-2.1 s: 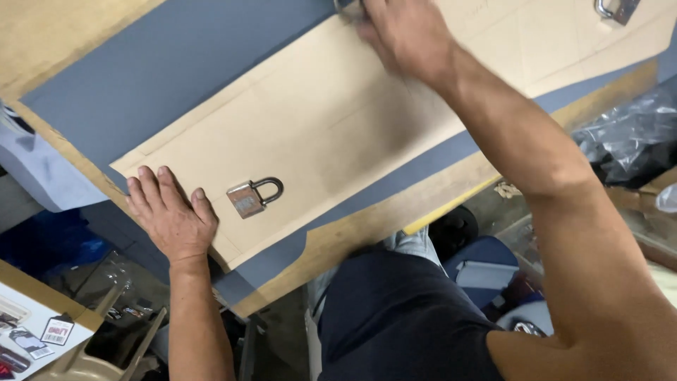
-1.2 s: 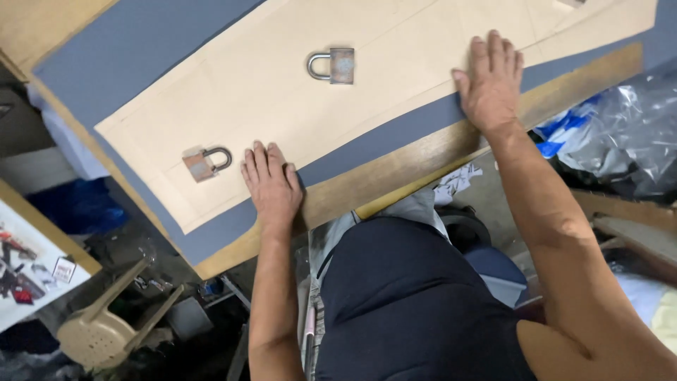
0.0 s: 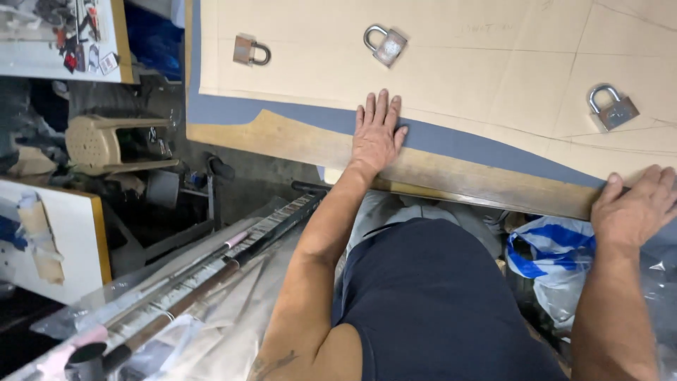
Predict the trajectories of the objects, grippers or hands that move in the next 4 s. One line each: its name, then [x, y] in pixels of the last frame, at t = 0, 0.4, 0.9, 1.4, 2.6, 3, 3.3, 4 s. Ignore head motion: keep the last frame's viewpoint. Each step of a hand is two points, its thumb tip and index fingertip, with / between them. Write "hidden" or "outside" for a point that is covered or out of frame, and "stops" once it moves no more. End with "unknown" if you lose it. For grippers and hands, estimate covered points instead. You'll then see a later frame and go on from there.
blue-grey fabric: [444, 143] [444, 143] [444, 143] [444, 143] [444, 143] outside outside outside
left hand: [405, 127]/[397, 96] [416, 133]/[404, 100] [446, 176]/[457, 148] [526, 181]/[547, 155] [531, 153]/[544, 135] [579, 154]/[587, 134] [628, 138]/[643, 119] [641, 149]/[651, 132]
right hand: [615, 177]/[658, 166] [627, 185]/[661, 179] [463, 331]/[468, 333] [523, 340]/[510, 345] outside outside outside outside

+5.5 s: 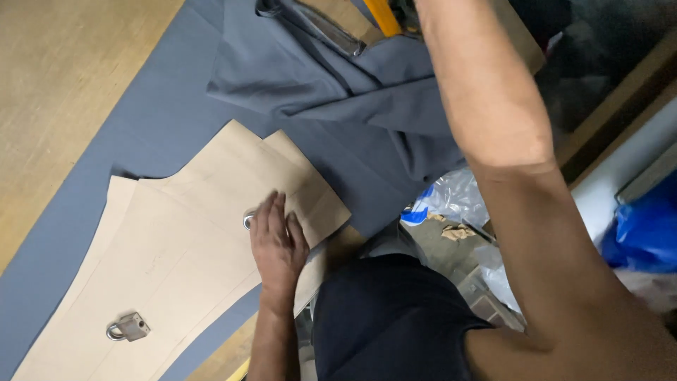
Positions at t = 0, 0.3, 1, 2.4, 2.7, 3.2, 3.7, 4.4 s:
blue-grey fabric: [280, 106] [280, 106] [283, 106] [291, 135] [328, 143] [327, 130] [337, 137] [361, 218]
short orange ruler: hidden [294, 98] [312, 192] [325, 146] [403, 113] [288, 202] [306, 182] [266, 254]
yellow tailor's chalk: hidden hidden hidden hidden hidden [325, 171] [352, 87] [288, 183]
left hand: [291, 213]/[283, 193] [307, 157]/[281, 129] [328, 212]/[331, 197] [356, 199]/[352, 199] [398, 172]/[395, 149] [301, 218]/[308, 216] [316, 199]/[322, 198] [282, 269]/[290, 272]

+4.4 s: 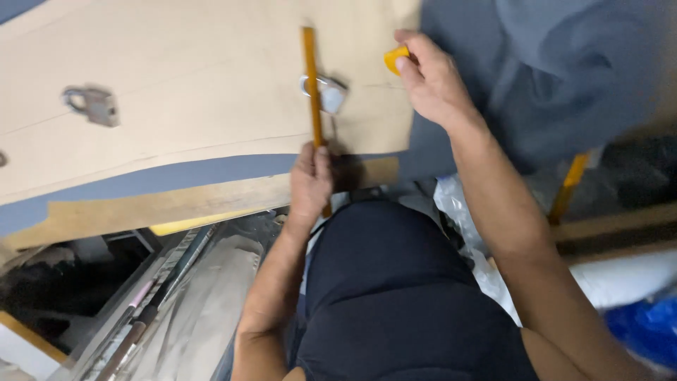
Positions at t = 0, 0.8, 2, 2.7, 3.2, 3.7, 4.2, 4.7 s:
short orange ruler: [317, 122] [361, 105] hidden [411, 90] [413, 93] [412, 104] [413, 106] [413, 83]
yellow tailor's chalk: [398, 59] [413, 56] [425, 130] [392, 185] [391, 188] [419, 179] [426, 160] [424, 155]
left hand: [322, 149]/[326, 157] [313, 158]/[315, 138] unknown
right hand: [406, 58]/[399, 36] [423, 49]/[418, 44] [430, 129]/[423, 133] [396, 190]/[396, 187] [396, 192]/[397, 190] [421, 187]/[421, 177] [428, 165]/[424, 165] [426, 161]/[429, 162]

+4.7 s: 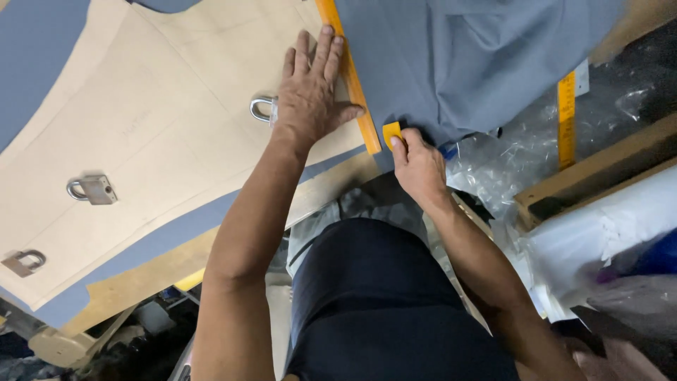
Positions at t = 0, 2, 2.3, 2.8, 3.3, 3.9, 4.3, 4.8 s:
short orange ruler: [348, 69] [343, 67] [352, 82] [338, 64] [328, 62] [331, 91] [343, 128] [313, 157]
yellow tailor's chalk: [392, 134] hidden [397, 187] [370, 106] [369, 48] [410, 152] [376, 198] [355, 185]
left hand: [365, 111]/[340, 38] [359, 108]/[341, 35] [360, 107]/[339, 42] [359, 113]/[337, 39] [356, 117]/[331, 45] [329, 95]/[341, 86] [297, 149]/[300, 141] [286, 156]/[323, 136]
right hand: [395, 140]/[401, 140] [350, 25]/[360, 31] [398, 174]/[410, 186] [372, 110]/[379, 112] [372, 51]/[377, 59] [412, 158]/[410, 162] [379, 199]/[375, 196] [357, 184]/[354, 179]

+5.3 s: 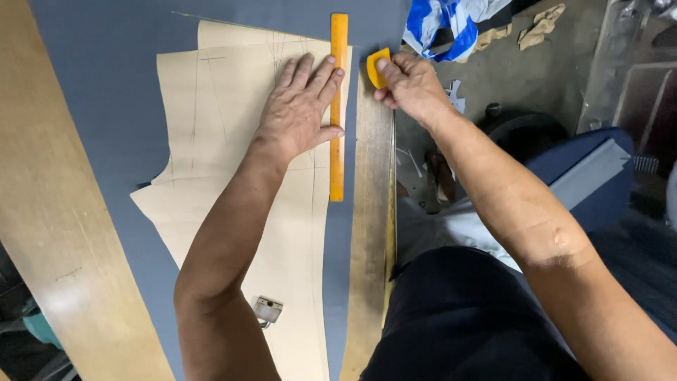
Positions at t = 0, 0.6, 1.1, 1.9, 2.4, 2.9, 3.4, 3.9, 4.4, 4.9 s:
short orange ruler: [337, 107] [342, 106] [343, 107] [342, 109] [338, 128] [338, 126] [330, 159] [330, 159] [325, 172] [323, 194]
yellow tailor's chalk: [379, 68] [365, 53] [363, 49] [361, 129] [359, 94] [348, 171] [357, 138] [352, 133] [348, 187] [345, 176]
left hand: [346, 133]/[341, 70] [344, 136]/[343, 70] [344, 139]/[344, 72] [343, 140]/[345, 70] [338, 160]/[342, 97] [337, 161]/[343, 97] [329, 190]/[337, 133] [329, 191]/[339, 134] [325, 205]/[333, 149] [322, 225]/[329, 173]
right hand: [380, 63]/[375, 73] [368, 50]/[368, 65] [366, 45]/[368, 60] [362, 132]/[360, 130] [360, 93]/[360, 104] [348, 164]/[346, 173] [358, 138]/[356, 144] [353, 133]/[355, 150] [348, 191]/[348, 196] [345, 176]/[351, 190]

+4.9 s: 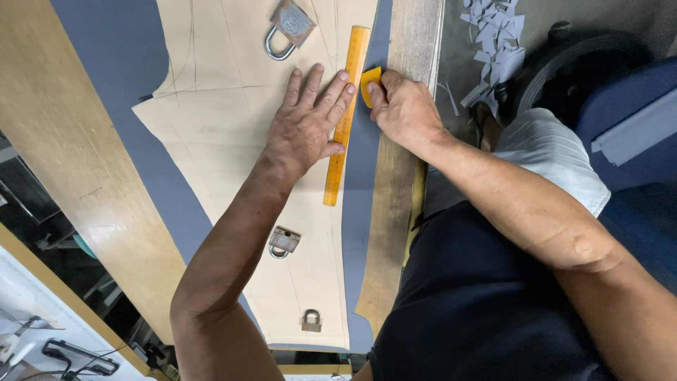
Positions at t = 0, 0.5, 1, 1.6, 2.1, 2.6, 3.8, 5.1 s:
short orange ruler: [345, 116] [344, 115] [339, 123] [339, 123] [344, 123] [342, 83] [351, 114] [338, 145]
yellow tailor's chalk: [371, 86] [357, 198] [382, 167] [384, 172] [382, 175] [377, 164] [358, 140] [358, 203]
left hand: [342, 151]/[352, 87] [344, 149]/[353, 83] [556, 300]/[585, 268] [507, 277]/[473, 279] [327, 315]/[332, 301] [339, 178]/[335, 136] [338, 201]/[340, 148] [337, 235]/[338, 187]
right hand: [371, 86]/[378, 104] [355, 190]/[371, 202] [384, 169]/[389, 170] [382, 176]/[390, 170] [380, 179]/[392, 172] [383, 169]/[393, 165] [359, 138]/[365, 154] [359, 204]/[365, 216]

